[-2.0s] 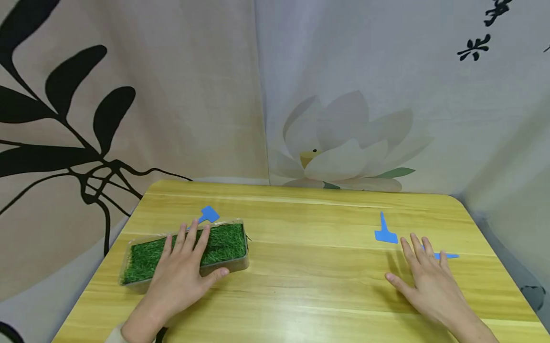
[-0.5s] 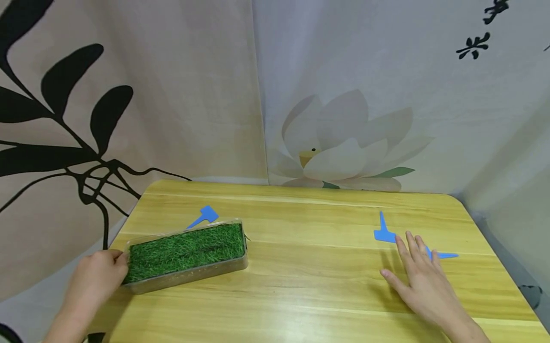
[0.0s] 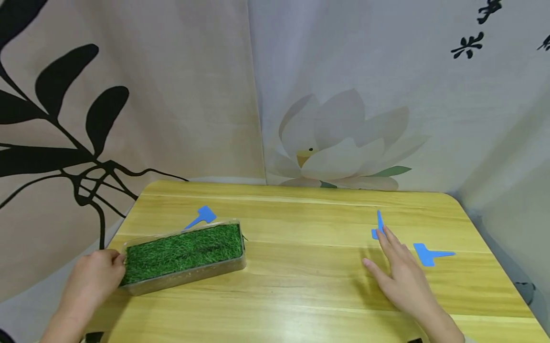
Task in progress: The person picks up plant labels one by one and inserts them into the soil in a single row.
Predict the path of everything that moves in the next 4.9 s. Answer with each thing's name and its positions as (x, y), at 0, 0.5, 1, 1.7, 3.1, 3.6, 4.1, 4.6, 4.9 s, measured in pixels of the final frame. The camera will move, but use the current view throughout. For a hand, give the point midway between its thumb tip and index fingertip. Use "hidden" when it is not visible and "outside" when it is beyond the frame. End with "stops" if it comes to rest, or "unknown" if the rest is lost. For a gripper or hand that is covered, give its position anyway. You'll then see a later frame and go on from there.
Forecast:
clear rectangular planter with artificial grass: (183, 257) (183, 257) (183, 257) (183, 257) (215, 255) (230, 254) (243, 255) (253, 256) (260, 255)
left hand: (117, 263) (120, 262) (121, 261) (120, 261) (154, 260) (169, 260) (183, 258) (192, 258) (199, 257)
right hand: (366, 243) (338, 236) (302, 236) (261, 241) (267, 245) (287, 250) (300, 253) (307, 253) (313, 252)

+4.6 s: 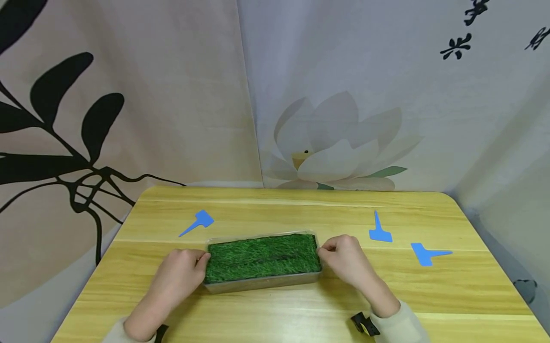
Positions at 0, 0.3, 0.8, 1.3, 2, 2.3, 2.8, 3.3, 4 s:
clear rectangular planter with artificial grass: (263, 261) (269, 260) (278, 261) (289, 262) (302, 262) stops
left hand: (201, 265) (208, 264) (217, 263) (229, 262) (245, 256) (244, 256) (242, 257) (244, 258) (230, 231)
right hand: (317, 257) (322, 256) (332, 259) (344, 263) (357, 264) stops

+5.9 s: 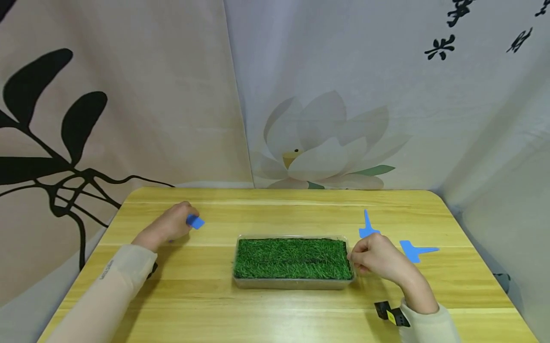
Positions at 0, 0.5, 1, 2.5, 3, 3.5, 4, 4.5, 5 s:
blue T-shaped plant label: (192, 223) (191, 224) (194, 223) (187, 225) (189, 218) (193, 215) (200, 211) (206, 214) (216, 217)
left hand: (192, 222) (193, 222) (196, 220) (189, 219) (189, 213) (190, 211) (192, 211) (198, 211) (206, 215)

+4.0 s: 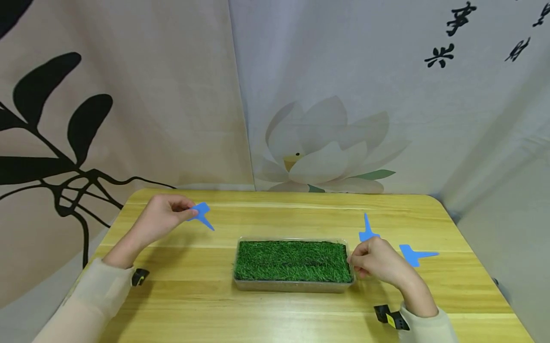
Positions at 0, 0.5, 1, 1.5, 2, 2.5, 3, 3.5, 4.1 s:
blue T-shaped plant label: (202, 212) (207, 216) (217, 219) (230, 229) (246, 242) (250, 248) stops
left hand: (194, 213) (199, 213) (208, 217) (221, 227) (237, 239) (241, 244) stops

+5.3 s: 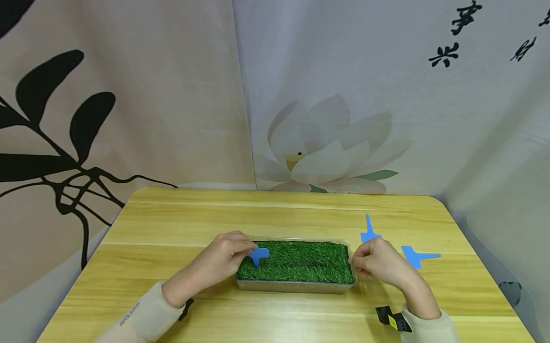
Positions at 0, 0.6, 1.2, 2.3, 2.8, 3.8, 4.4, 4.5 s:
left hand: (250, 250) (252, 251) (247, 241) (233, 260) stops
right hand: (349, 267) (349, 267) (349, 267) (349, 267) (349, 266) (362, 242) (391, 248) (396, 250)

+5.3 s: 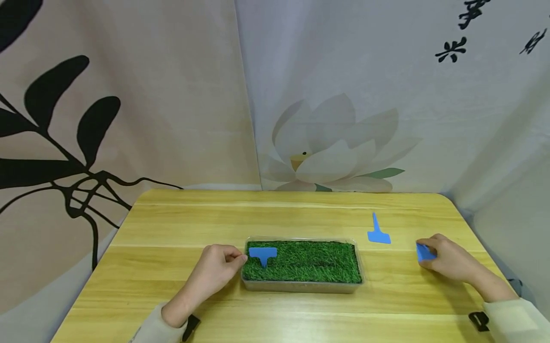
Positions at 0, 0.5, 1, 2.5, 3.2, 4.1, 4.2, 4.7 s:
blue T-shaped plant label: (426, 253) (433, 259) (430, 261) (441, 266) (436, 252) (419, 231) (417, 229) (396, 228)
right hand: (414, 253) (417, 247) (421, 246) (432, 257) (434, 242) (427, 227) (426, 226) (406, 225)

